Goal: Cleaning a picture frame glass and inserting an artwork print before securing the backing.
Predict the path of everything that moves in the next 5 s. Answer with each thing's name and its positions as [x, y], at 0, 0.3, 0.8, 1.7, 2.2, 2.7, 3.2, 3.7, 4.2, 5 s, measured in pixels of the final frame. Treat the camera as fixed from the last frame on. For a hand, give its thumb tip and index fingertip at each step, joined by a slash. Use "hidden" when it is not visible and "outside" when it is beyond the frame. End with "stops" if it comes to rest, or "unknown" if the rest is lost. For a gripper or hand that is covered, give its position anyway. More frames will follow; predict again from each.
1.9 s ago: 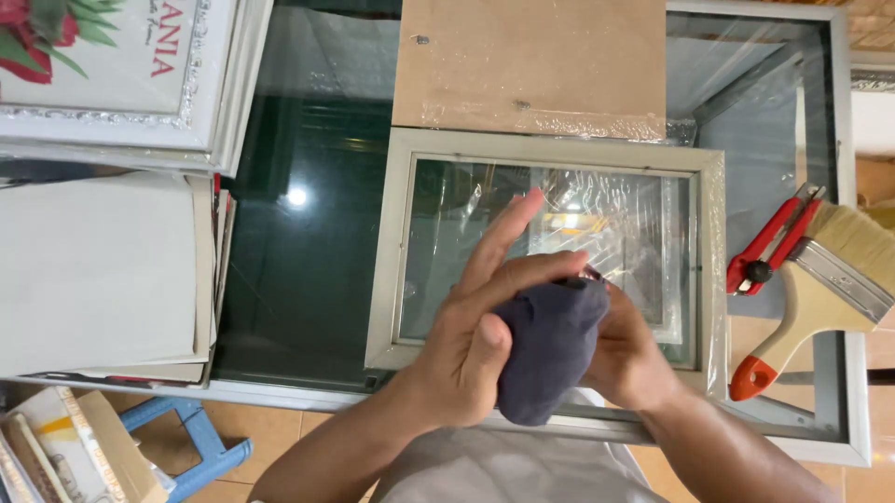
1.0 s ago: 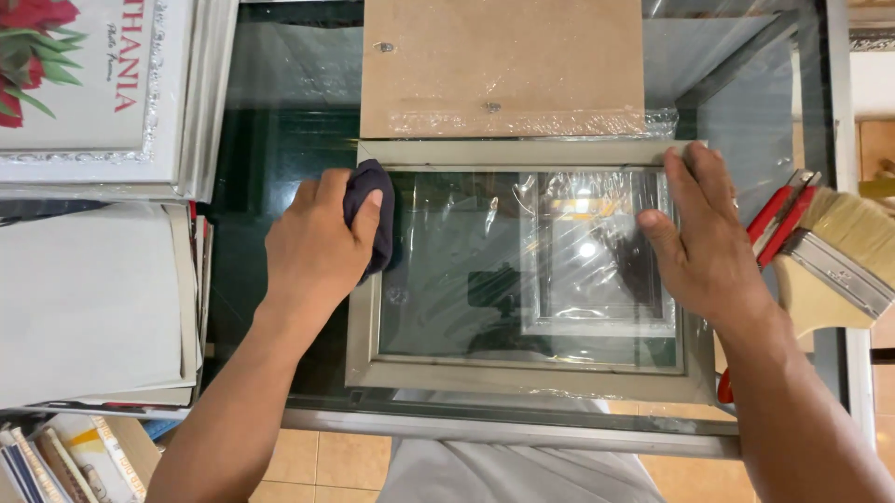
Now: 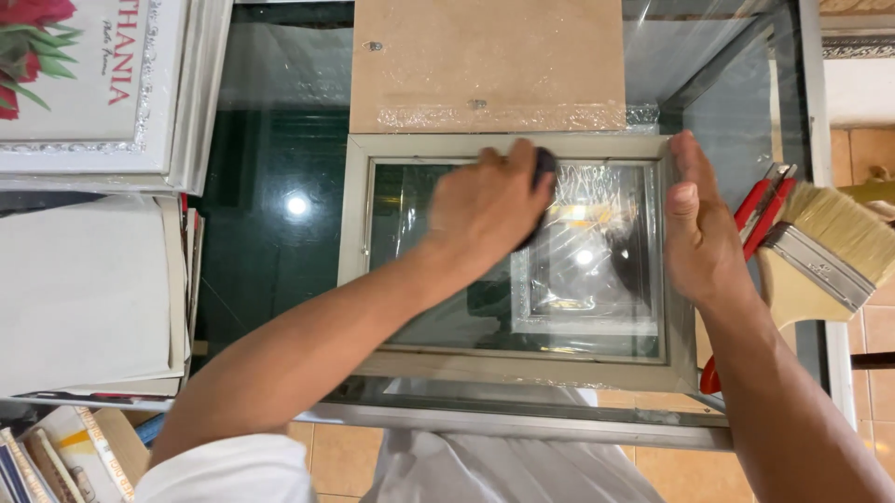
dark navy cloth: [540, 189] [392, 214] [468, 204] [654, 243] [395, 243] [535, 235] [639, 258] [391, 284] [577, 278] [422, 312]
left hand: [548, 174]/[513, 166] [391, 189]/[357, 193] [478, 174]/[441, 181] [656, 225]/[635, 220] [404, 221]/[364, 220] [549, 233]/[512, 233] [646, 254]/[614, 236] [401, 273]/[355, 275] [586, 301]/[549, 284] [400, 332]/[425, 300]
right hand: [681, 185]/[689, 139] [675, 193]/[680, 141] [685, 187]/[683, 143] [705, 192]/[677, 143] [673, 193]/[672, 147] [666, 193]/[673, 144] [679, 188]/[674, 146] [663, 193]/[670, 146] [657, 188]/[674, 144] [654, 195]/[672, 147]

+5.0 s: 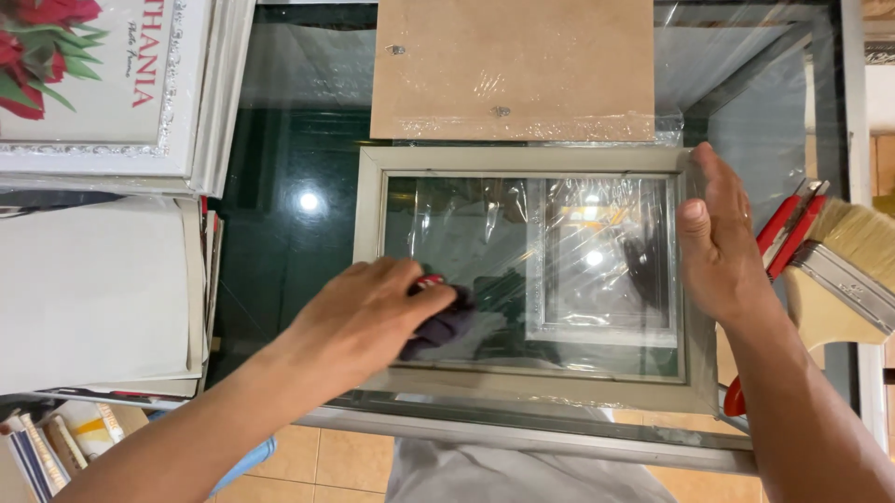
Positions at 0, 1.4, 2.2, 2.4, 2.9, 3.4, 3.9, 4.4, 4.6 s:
dark navy cloth: [441, 316] [683, 185] [493, 202] [624, 220] [489, 232] [607, 255] [489, 257] [608, 262] [682, 256]
left hand: [417, 335]/[444, 304] [672, 210]/[634, 159] [502, 204]/[460, 188] [624, 224]/[594, 202] [500, 225]/[474, 198] [618, 249]/[603, 226] [501, 259]/[476, 236] [608, 252]/[596, 233] [686, 226]/[685, 216]
right hand: [690, 205]/[709, 153] [729, 196]/[716, 147] [678, 202]/[692, 156] [697, 198]/[694, 159] [697, 201]/[699, 158] [695, 202]/[694, 160] [702, 199]/[699, 153] [712, 192]/[698, 152] [745, 181]/[703, 146]

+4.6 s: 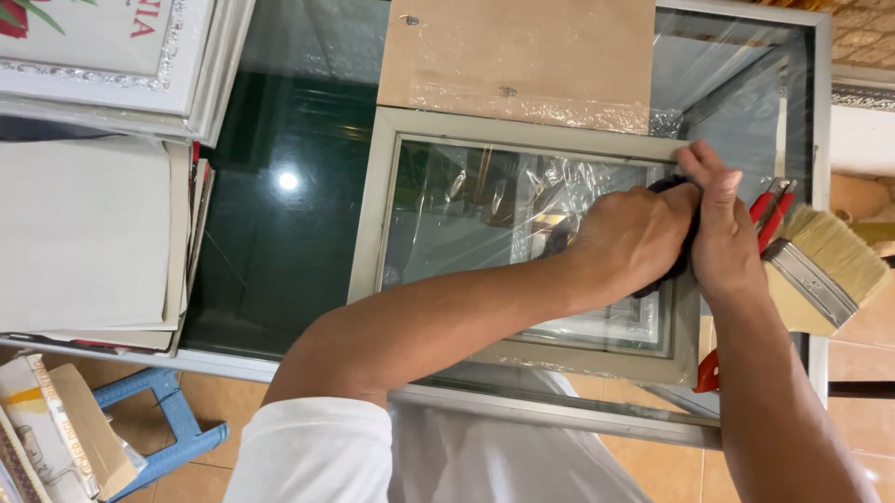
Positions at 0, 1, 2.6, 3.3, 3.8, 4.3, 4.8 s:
dark navy cloth: [678, 231] [666, 234] [778, 109] [722, 73] stops
wide paintbrush with orange-tipped handle: [805, 286] [805, 286] [805, 286] [822, 290] [862, 301] [436, 141] [810, 187]
left hand: [671, 217]/[670, 208] [644, 243]/[639, 233] [649, 235]/[662, 173] unknown
right hand: [729, 174]/[688, 148] [730, 169]/[677, 161] [718, 129]/[808, 65] [779, 340]/[753, 302] [826, 362]/[817, 320] [447, 148]/[458, 124] [790, 198]/[801, 184]

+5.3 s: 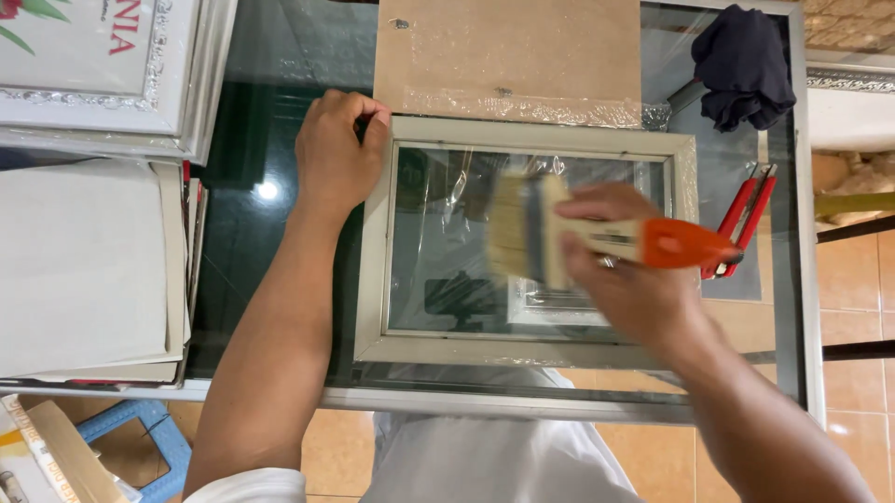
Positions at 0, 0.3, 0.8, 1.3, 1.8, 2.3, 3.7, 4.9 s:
wide paintbrush with orange-tipped handle: [580, 235] [797, 219] [681, 317] [606, 347] [515, 376] [417, 415] [632, 258] [589, 190]
right hand: [571, 246]/[570, 218] [809, 241]/[811, 209] [714, 329]/[684, 292] [608, 340]/[575, 309] [541, 367]/[491, 342] [463, 447]/[421, 418] [669, 254]/[659, 232] [600, 190]/[598, 165]

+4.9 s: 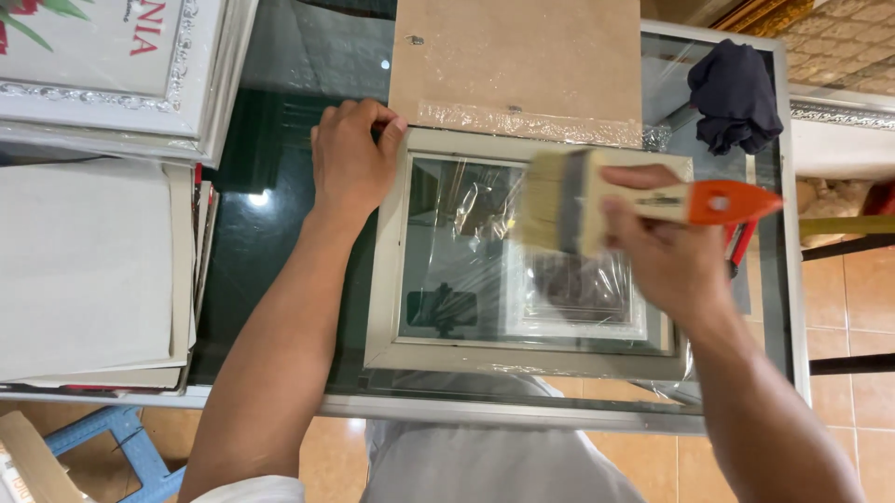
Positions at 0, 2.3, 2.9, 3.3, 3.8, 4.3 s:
wide paintbrush with orange-tipped handle: [608, 204] [741, 274] stops
City Frame paper print with white back: [84, 265] [55, 366] [573, 250] [631, 215] [599, 288] [595, 300]
left hand: [403, 122]/[392, 124] [67, 349]/[119, 321] [451, 205]/[485, 180] [446, 255]/[436, 250] [482, 308]/[465, 280] [475, 299]/[449, 297]
right hand: [612, 204]/[609, 182] [701, 233]/[730, 183] [735, 255]/[682, 205] [773, 255]/[768, 228] [739, 309]/[752, 285] [722, 324]/[750, 310]

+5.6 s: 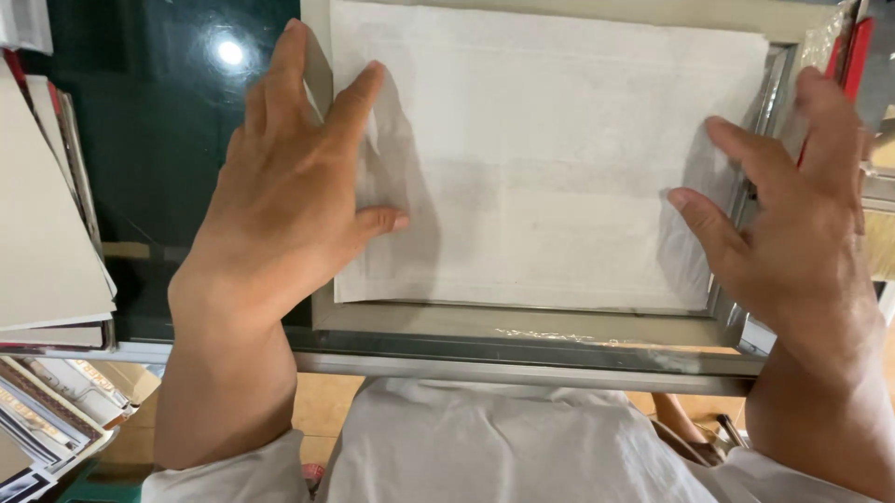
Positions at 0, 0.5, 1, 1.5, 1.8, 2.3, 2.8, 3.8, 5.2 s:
City Frame paper print with white back: [545, 156] [542, 171] [540, 178] [548, 168] [554, 175] [561, 174] [553, 181] stops
clear plastic sheet: hidden hidden hidden hidden hidden hidden outside [604, 148] [550, 144]
left hand: [390, 223]/[367, 73] [528, 289]/[525, 116] [529, 301]/[520, 127] [454, 209]/[384, 32] [476, 227]/[419, 39] [507, 245]/[497, 66] outside [430, 9]/outside [453, 97]/outside
right hand: [680, 198]/[736, 130] [622, 223]/[698, 110] [611, 226]/[694, 105] [642, 196]/[748, 90] [614, 225]/[690, 99] [617, 226]/[685, 98] [750, 50]/outside [727, 324]/[677, 251] unknown

